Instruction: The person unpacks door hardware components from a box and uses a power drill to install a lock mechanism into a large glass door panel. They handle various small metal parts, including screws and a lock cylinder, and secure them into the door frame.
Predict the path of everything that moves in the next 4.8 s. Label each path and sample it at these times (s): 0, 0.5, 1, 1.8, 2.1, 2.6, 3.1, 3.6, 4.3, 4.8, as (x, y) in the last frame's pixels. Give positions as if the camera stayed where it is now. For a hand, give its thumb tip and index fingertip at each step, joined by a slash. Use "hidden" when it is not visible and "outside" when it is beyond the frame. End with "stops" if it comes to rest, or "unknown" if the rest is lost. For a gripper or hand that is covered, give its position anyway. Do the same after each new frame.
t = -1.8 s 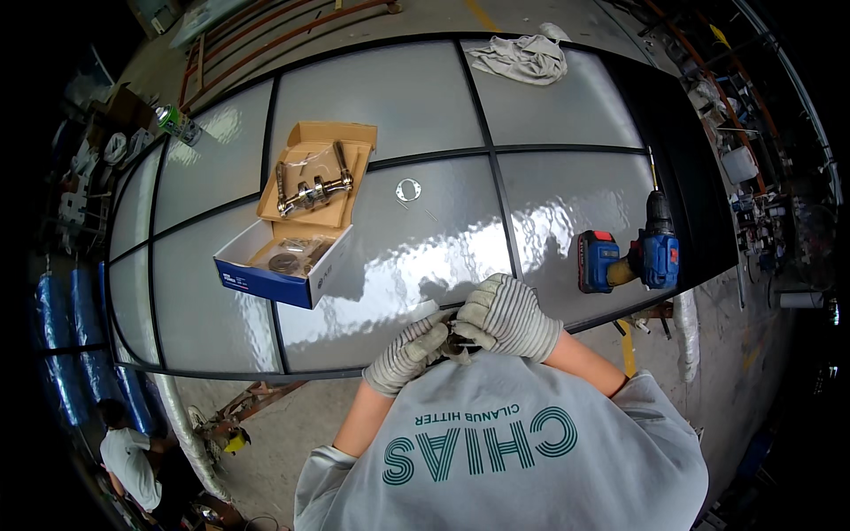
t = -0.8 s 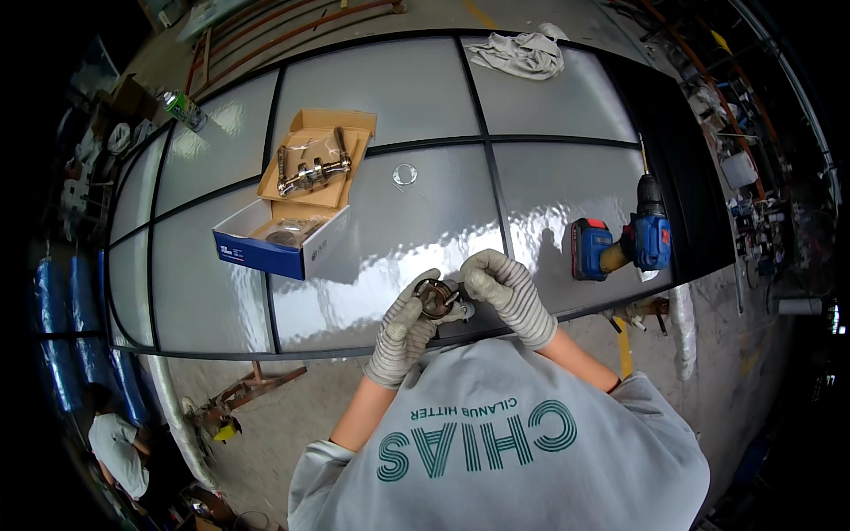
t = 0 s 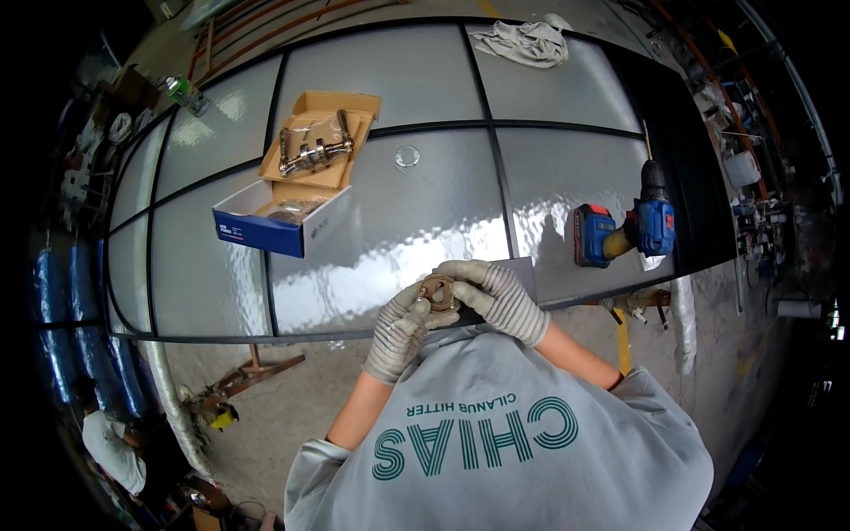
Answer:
round brass keyhole escutcheon: (438, 292) (438, 300) (515, 319) (498, 350) (521, 334) (557, 328) (539, 325) (528, 346) (513, 328) (507, 340)
left hand: (428, 301)/(440, 280) (437, 312)/(443, 291) (493, 334)/(496, 325) (484, 344)/(490, 340) (506, 329)/(508, 326) (538, 330)/(538, 327) (538, 340)/(539, 333) (507, 327)/(513, 327) (500, 324)/(508, 321) (502, 333)/(506, 329)
right hand: (456, 289)/(445, 270) (468, 326)/(466, 295) (519, 322)/(509, 313) (496, 355)/(498, 333) (524, 335)/(518, 319) (556, 318)/(547, 316) (538, 317)/(530, 314) (527, 343)/(521, 330) (522, 349)/(526, 321) (520, 338)/(509, 330)

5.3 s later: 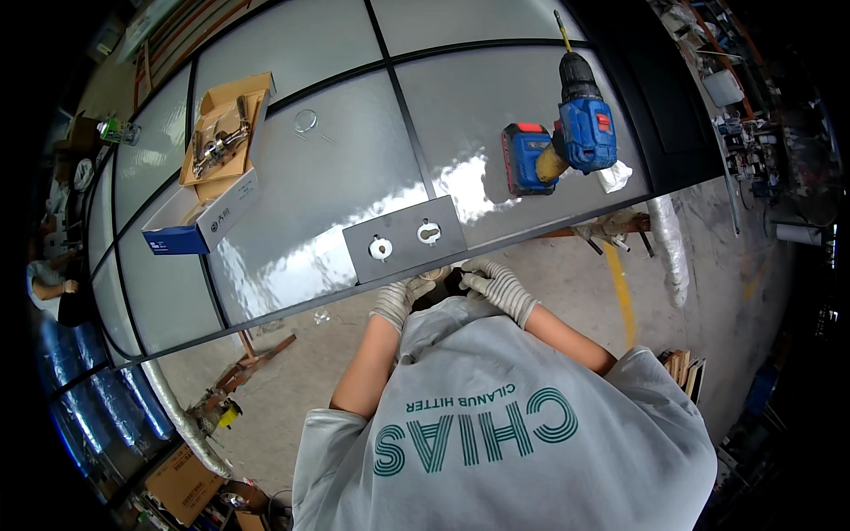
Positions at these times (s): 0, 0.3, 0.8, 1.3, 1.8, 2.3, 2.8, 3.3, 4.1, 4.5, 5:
left hand: (417, 262)/(420, 259) (412, 240)/(422, 234) (398, 239)/(407, 233) (393, 241)/(403, 235) (387, 243)/(398, 235) (386, 242)/(396, 234) (387, 242)/(397, 234) (389, 242)/(400, 234) (395, 247)/(406, 238) (398, 248)/(409, 238) (399, 279)/(412, 256)
right hand: (465, 278)/(462, 272) (472, 280)/(467, 277) (479, 278)/(474, 278) (480, 279)/(475, 278) (480, 279)/(476, 280) (482, 279)/(477, 280) (478, 279)/(473, 279) (479, 278)/(474, 279) (476, 279)/(472, 277) stops

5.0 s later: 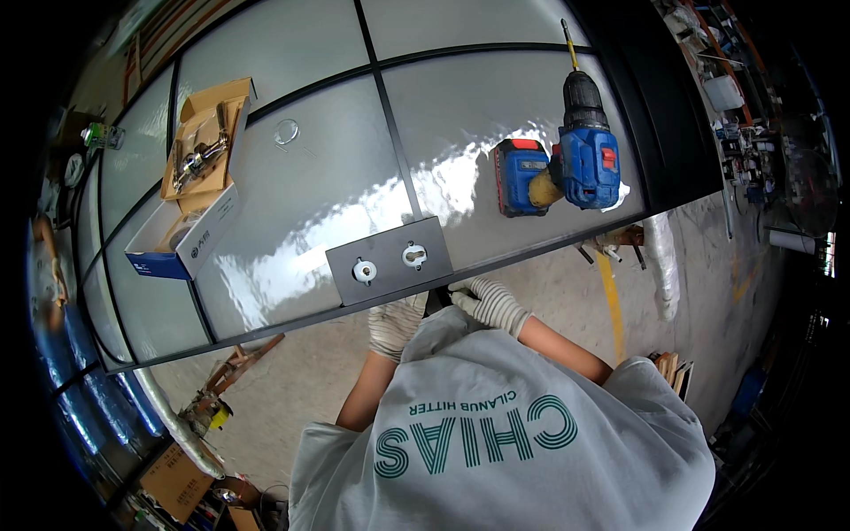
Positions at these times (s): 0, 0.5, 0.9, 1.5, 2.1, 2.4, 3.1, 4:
silver mounting ring: (286, 131) (286, 131) (286, 131) (300, 123) (430, 241) (417, 245) (417, 250) (416, 256)
left hand: (384, 296)/(398, 271) (396, 282)/(405, 255) (407, 277)/(406, 279) (417, 279)/(417, 261) (408, 284)/(405, 261) (406, 281)/(403, 256) (403, 286)/(407, 259) (403, 291)/(403, 255)
right hand: (457, 298)/(455, 289) (434, 291)/(428, 277) (311, 163)/(319, 140) (296, 130)/(311, 124) (434, 242)/(423, 231) (432, 245)/(419, 222) (427, 271)/(418, 228) (431, 274)/(425, 238)

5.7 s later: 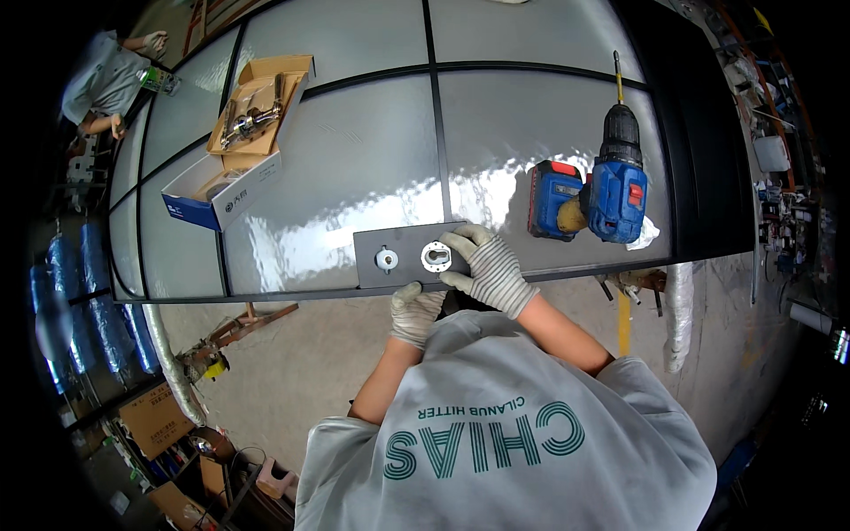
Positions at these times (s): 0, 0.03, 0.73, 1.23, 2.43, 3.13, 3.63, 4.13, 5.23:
thin metal screw: hidden hidden hidden (419, 231) (431, 250) (431, 254) (428, 257) stops
left hand: (419, 288)/(425, 252) (419, 288)/(424, 253) (426, 286)/(435, 260) (428, 284)/(438, 269) (422, 269)/(423, 250) (431, 258)/(435, 243) (425, 259)/(436, 244) (427, 260)/(436, 247) (429, 266)/(437, 250)
right hand: (448, 279)/(447, 238) (448, 280)/(448, 239) (369, 139)/(376, 134) (447, 222)/(445, 212) (450, 229)/(447, 224) (451, 232)/(452, 227) (441, 235)/(451, 224) stops

